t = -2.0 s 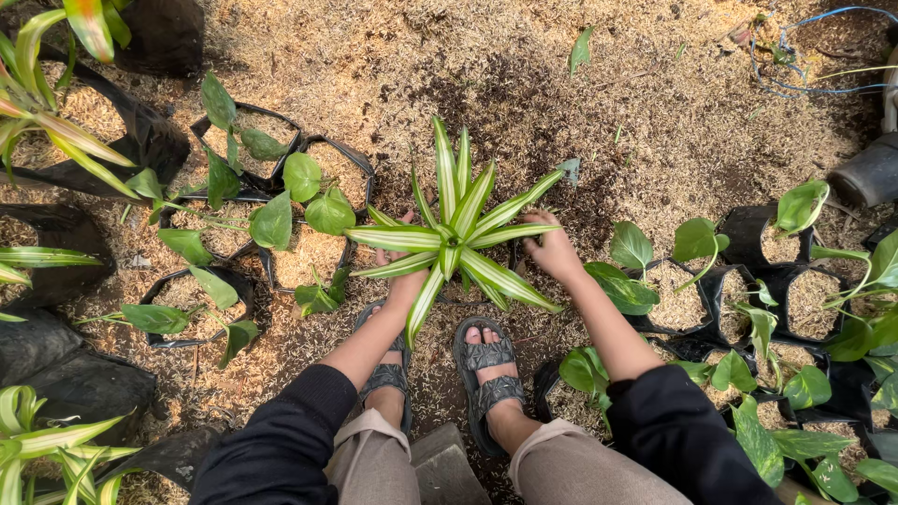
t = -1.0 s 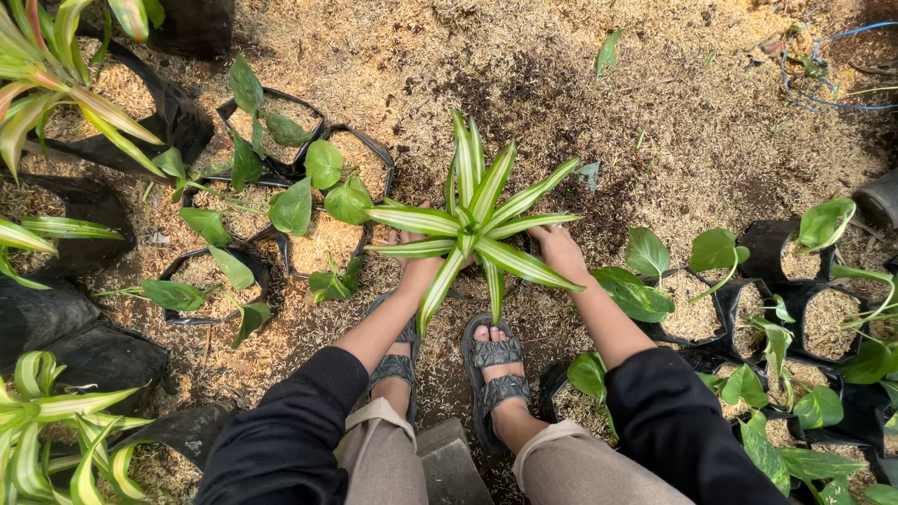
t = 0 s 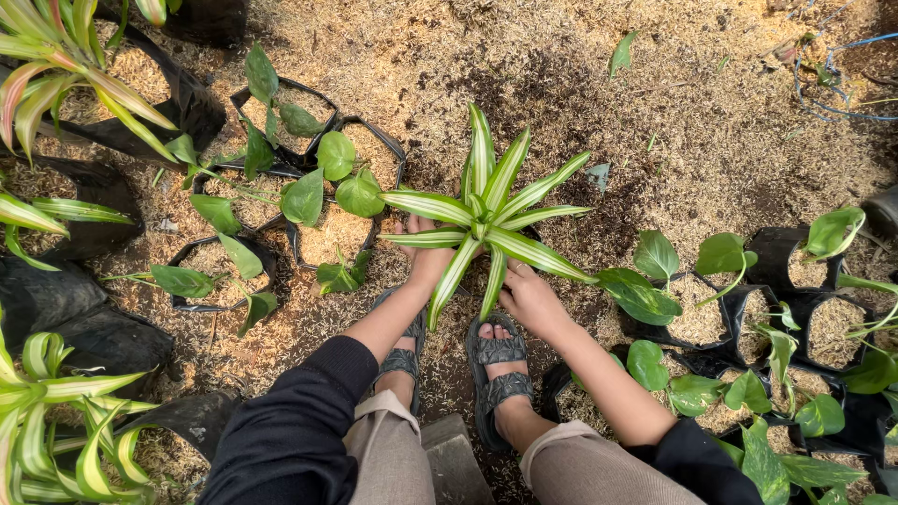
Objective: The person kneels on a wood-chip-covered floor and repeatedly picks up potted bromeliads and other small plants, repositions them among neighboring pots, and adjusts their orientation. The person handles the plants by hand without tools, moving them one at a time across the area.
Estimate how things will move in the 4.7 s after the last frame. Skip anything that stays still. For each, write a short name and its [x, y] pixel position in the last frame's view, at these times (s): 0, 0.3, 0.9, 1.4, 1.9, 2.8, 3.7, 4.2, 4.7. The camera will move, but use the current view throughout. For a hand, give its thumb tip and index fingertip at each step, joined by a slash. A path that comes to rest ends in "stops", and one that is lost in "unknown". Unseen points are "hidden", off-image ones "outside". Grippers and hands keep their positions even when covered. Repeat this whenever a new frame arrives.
green-and-white striped bromeliad in a black pot: [478, 231] [477, 233] [480, 241] stops
left hand: [482, 249]/[459, 225] [479, 246]/[462, 221] [470, 250]/[457, 243] [473, 257]/[462, 228] [467, 253]/[460, 242] [467, 261]/[464, 231] [435, 284]/[425, 250] [438, 282]/[430, 247] [446, 272]/[440, 250]
right hand: [503, 289]/[497, 263] [483, 300]/[469, 281] [506, 269]/[505, 247] [540, 266]/[533, 249] [515, 185]/[512, 171] [519, 252]/[518, 223] [537, 257]/[540, 239] [519, 272]/[510, 252] [509, 265]/[509, 238]

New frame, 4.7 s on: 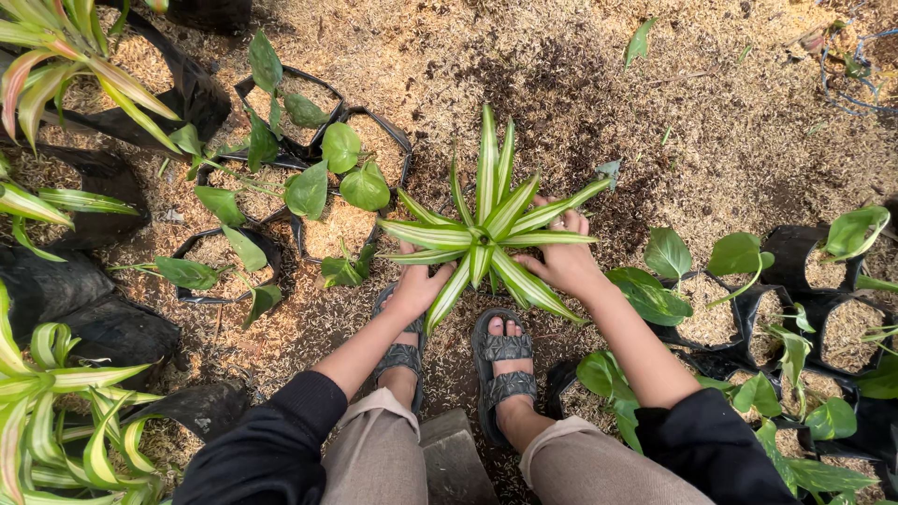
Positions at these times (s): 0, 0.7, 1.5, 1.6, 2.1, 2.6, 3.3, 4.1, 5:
left hand: [452, 265]/[446, 243] [433, 212]/[430, 217] [435, 221]/[431, 222] [427, 223]/[426, 218] [427, 179]/[431, 174] [436, 209]/[445, 188] [422, 234]/[430, 203] [440, 244]/[443, 200] [436, 269]/[449, 236]
right hand: [515, 260]/[517, 233] [530, 257]/[530, 245] [516, 260]/[515, 261] [535, 253]/[527, 252] [512, 200]/[510, 172] [490, 149]/[485, 140] [463, 168]/[450, 184] [488, 229]/[475, 222] [470, 266]/[460, 230]

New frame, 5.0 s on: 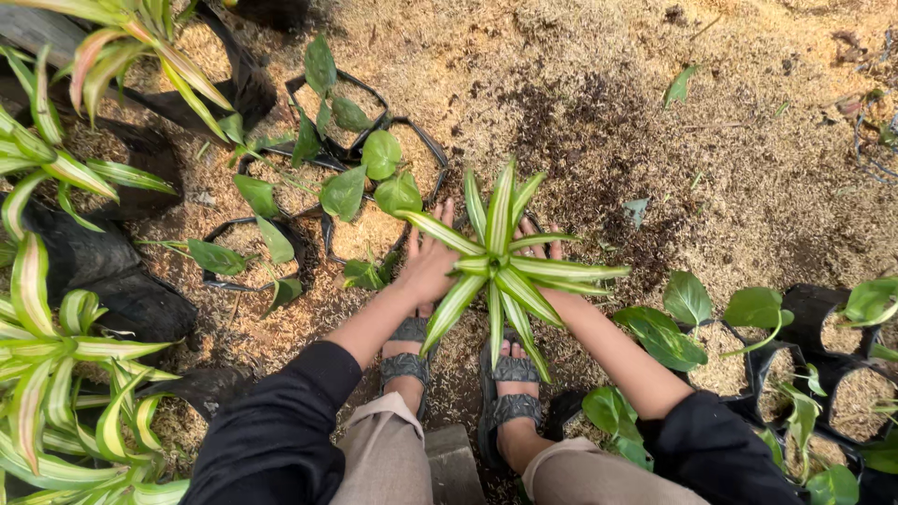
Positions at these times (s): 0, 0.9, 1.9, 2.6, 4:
left hand: [457, 273]/[475, 243] [452, 272]/[460, 242] [483, 319]/[480, 344] [475, 303]/[480, 323] [463, 264]/[450, 279]
right hand: [491, 276]/[486, 238] [509, 273]/[511, 235] [524, 309]/[520, 292] [528, 295]/[527, 273] [552, 249]/[571, 238]

